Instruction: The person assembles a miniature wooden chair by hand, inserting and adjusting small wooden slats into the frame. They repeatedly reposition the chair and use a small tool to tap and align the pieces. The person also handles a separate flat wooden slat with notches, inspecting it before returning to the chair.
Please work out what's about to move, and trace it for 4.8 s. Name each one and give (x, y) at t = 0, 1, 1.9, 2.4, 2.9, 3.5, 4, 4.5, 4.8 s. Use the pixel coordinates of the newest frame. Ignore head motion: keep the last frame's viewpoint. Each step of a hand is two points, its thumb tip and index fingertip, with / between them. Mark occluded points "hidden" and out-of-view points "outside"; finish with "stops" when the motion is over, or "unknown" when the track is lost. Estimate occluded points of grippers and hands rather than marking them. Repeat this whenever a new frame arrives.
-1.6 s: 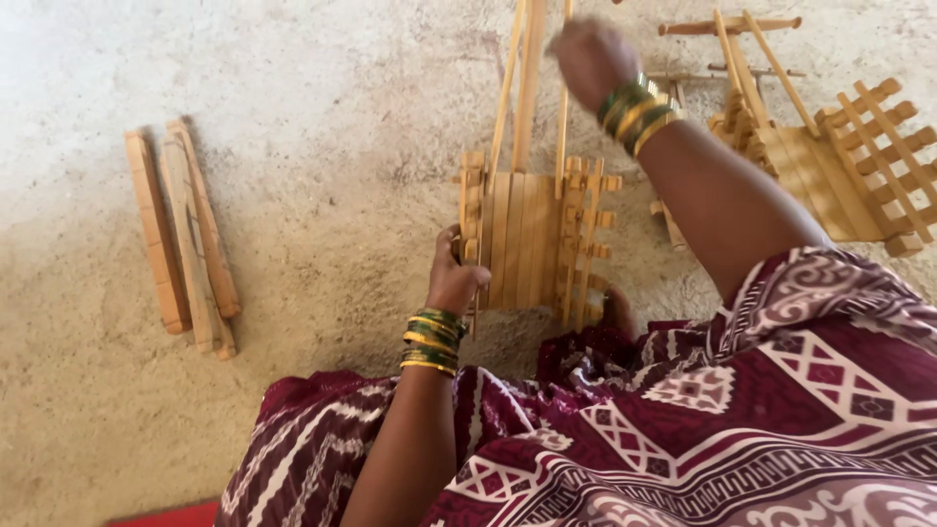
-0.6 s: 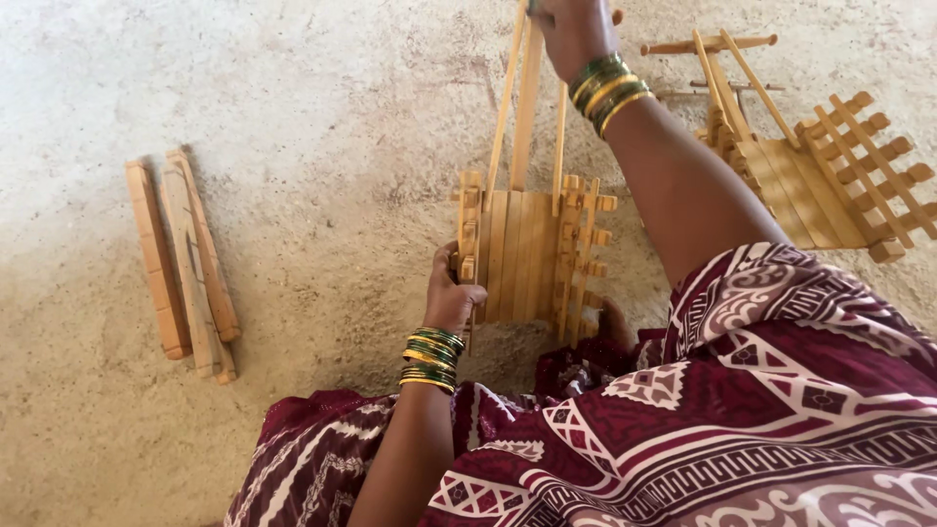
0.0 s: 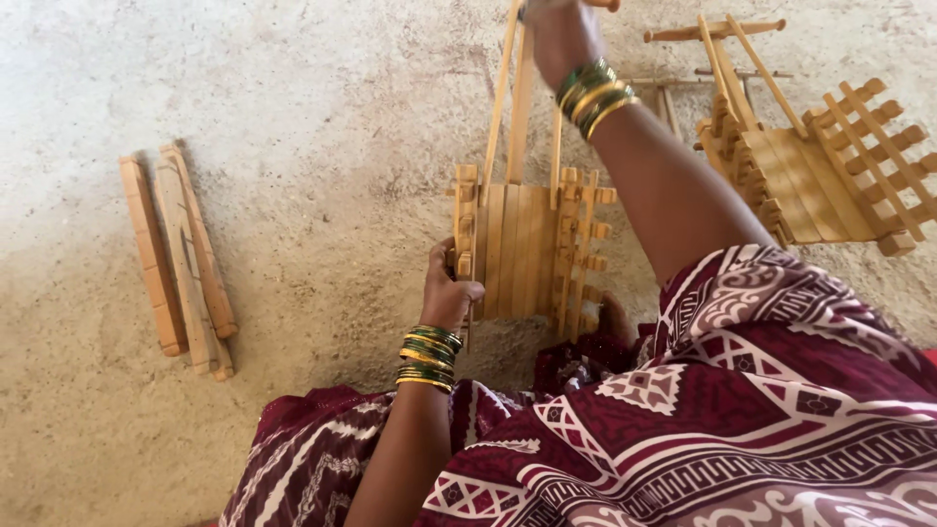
small piece of sandpaper: (523, 13) hidden (484, 98) (493, 92) (499, 59) (506, 21) outside outside outside

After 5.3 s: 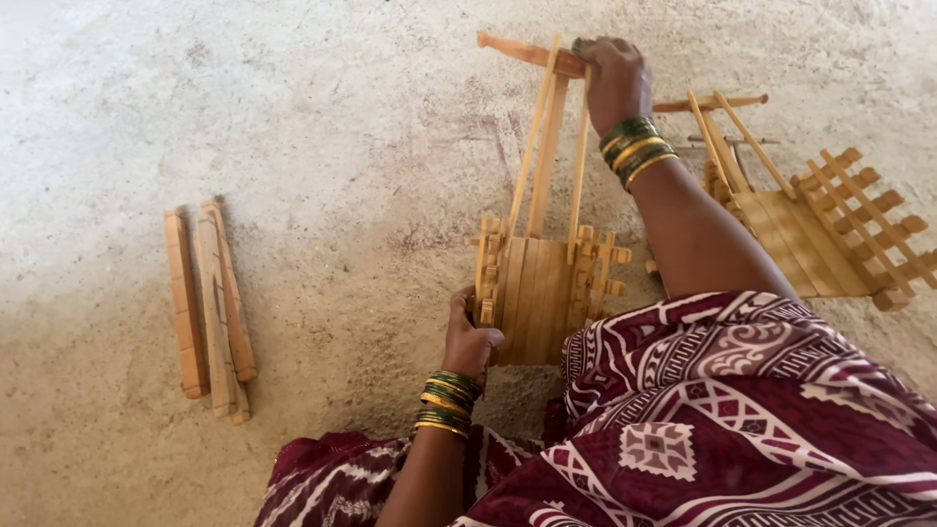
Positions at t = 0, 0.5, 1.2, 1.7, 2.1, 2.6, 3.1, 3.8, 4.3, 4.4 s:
small piece of sandpaper: (581, 48) (575, 109) (617, 77) (603, 75) (557, 36) (494, 28) (503, 196) (504, 217) (563, 86) (558, 87)
right hand: (590, 44)/(581, 51) (573, 100)/(570, 109) (617, 61)/(606, 62) (598, 57)/(598, 64) (560, 38)/(559, 46) (507, 27)/(507, 28) (504, 216)/(489, 212) (527, 227)/(502, 217) (562, 88)/(554, 88) (558, 96)/(547, 96)

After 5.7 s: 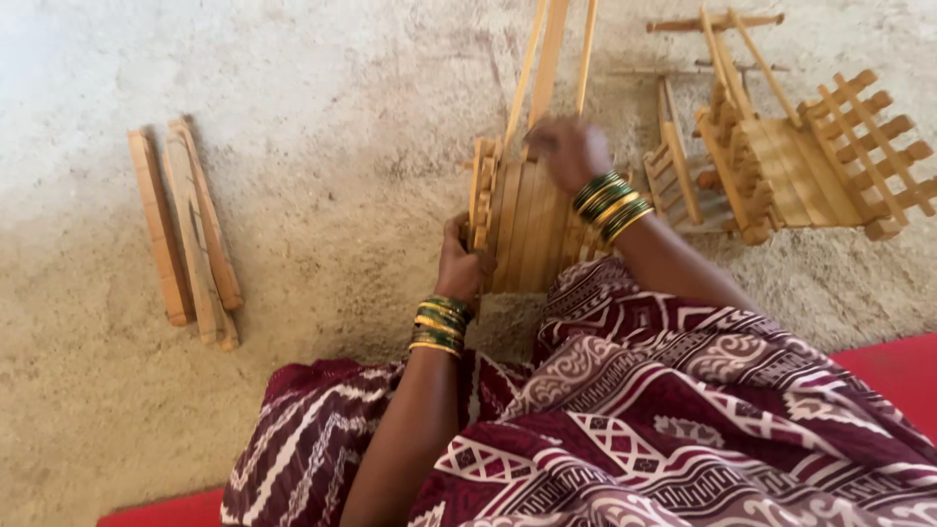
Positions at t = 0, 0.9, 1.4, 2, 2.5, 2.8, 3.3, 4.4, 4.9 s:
miniature wooden cart with lattice sides: (531, 222) (525, 228) (521, 228) (518, 226) (505, 229) (504, 244) (520, 256) (539, 275) (539, 270)
small piece of sandpaper: (533, 151) (505, 158) (531, 159) (524, 158) (498, 278) (582, 262) (650, 259) (604, 303) (602, 299)
left hand: (486, 256)/(472, 214) (484, 259)/(469, 220) (484, 261)/(467, 220) (487, 261)/(465, 219) (475, 254)/(454, 226) (478, 247)/(463, 231) (459, 271)/(433, 266) (527, 313)/(500, 301) (528, 312)/(509, 287)
right hand: (534, 137)/(526, 146) (515, 154)/(507, 161) (534, 161)/(524, 163) (536, 162)/(526, 162) (501, 285)/(502, 280) (589, 273)/(589, 270) (667, 252)/(666, 246) (601, 295)/(600, 291) (594, 291)/(593, 285)

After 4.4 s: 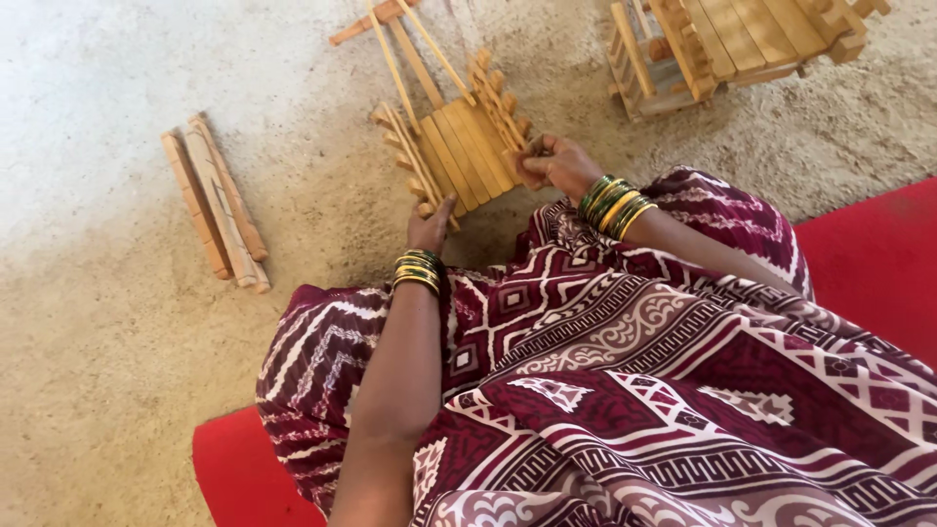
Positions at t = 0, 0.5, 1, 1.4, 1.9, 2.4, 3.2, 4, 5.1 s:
miniature wooden cart with lattice sides: (464, 152) (462, 147) (456, 149) (473, 151) (464, 145) (462, 141) (448, 140) (418, 142) (404, 144)
small piece of sandpaper: (526, 165) (524, 162) (517, 163) (527, 159) (520, 159) (525, 137) (596, 106) (422, 194) (481, 167)
left hand: (457, 185)/(444, 187) (456, 183)/(446, 171) (444, 196)/(429, 171) (452, 195)/(448, 178) (444, 192)/(431, 167) (434, 191)/(433, 189) (388, 171)/(404, 178) (361, 160)/(388, 149) (350, 159)/(375, 153)
right hand: (520, 158)/(521, 155) (514, 156)/(515, 152) (510, 161)/(510, 158) (518, 158)/(521, 156) (515, 158)/(517, 157) (532, 139)/(531, 135) (601, 92)/(608, 93) (437, 212)/(430, 201) (483, 176)/(483, 170)

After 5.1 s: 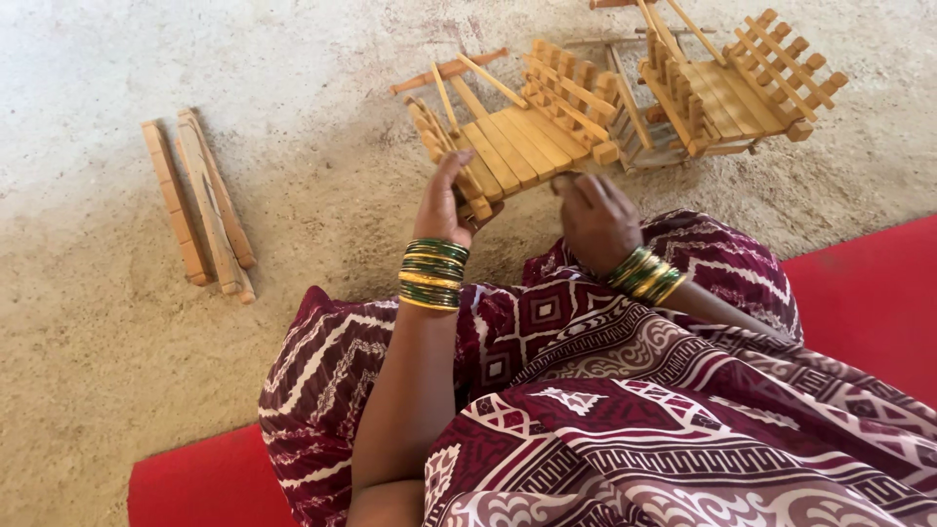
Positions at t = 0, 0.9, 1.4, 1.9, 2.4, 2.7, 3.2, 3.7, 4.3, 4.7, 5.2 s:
small piece of sandpaper: (564, 183) (570, 168) (506, 212) (551, 181) (553, 182) (580, 172) (517, 203) (553, 182) (613, 178) stops
right hand: (566, 190)/(564, 186) (573, 181)/(572, 182) (504, 225)/(501, 215) (546, 189)/(550, 189) (551, 185)/(549, 184) (576, 188)/(578, 184) (522, 209)/(524, 208) (549, 190)/(552, 198) (616, 168)/(618, 174) (604, 161)/(612, 157) (606, 160)/(605, 155)

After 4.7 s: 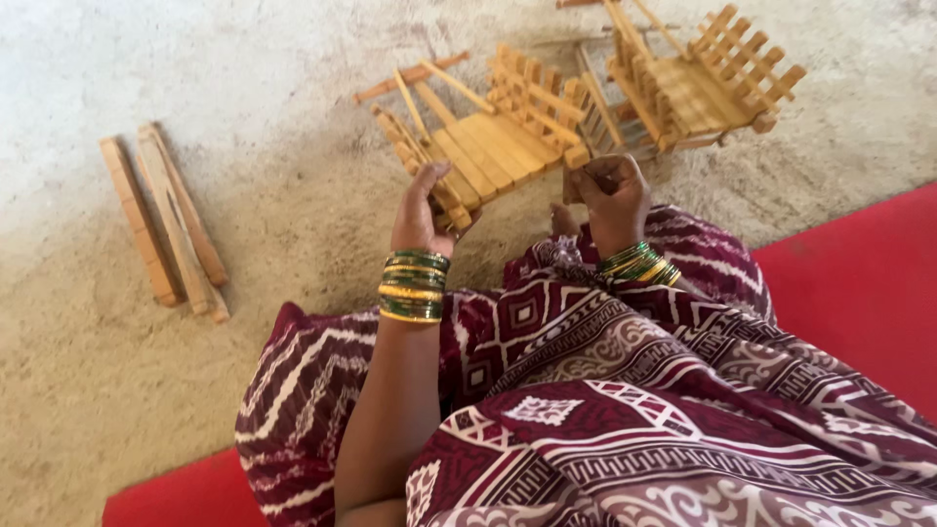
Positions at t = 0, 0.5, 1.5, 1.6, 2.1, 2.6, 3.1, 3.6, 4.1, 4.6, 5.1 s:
small piece of sandpaper: (577, 184) (583, 186) (585, 156) (583, 155) (588, 150) (594, 145) (599, 154) (569, 192) (572, 186) (551, 211) (497, 211)
left hand: (434, 162)/(444, 161) (438, 166)/(441, 165) (445, 169)/(447, 171) (444, 169)/(451, 167) (451, 169)/(453, 170) (445, 166)/(454, 163) (438, 160)/(443, 162) (443, 168)/(443, 168) (444, 166)/(442, 169) (434, 160)/(437, 164) (446, 164)/(460, 159)
right hand: (578, 170)/(586, 165) (581, 168)/(580, 164) (590, 142)/(585, 148) (589, 143)/(582, 145) (589, 148)/(582, 148) (592, 134)/(591, 138) (594, 148)/(600, 150) (573, 188)/(577, 177) (573, 174)/(575, 167) (551, 196)/(552, 201) (509, 215)/(501, 213)

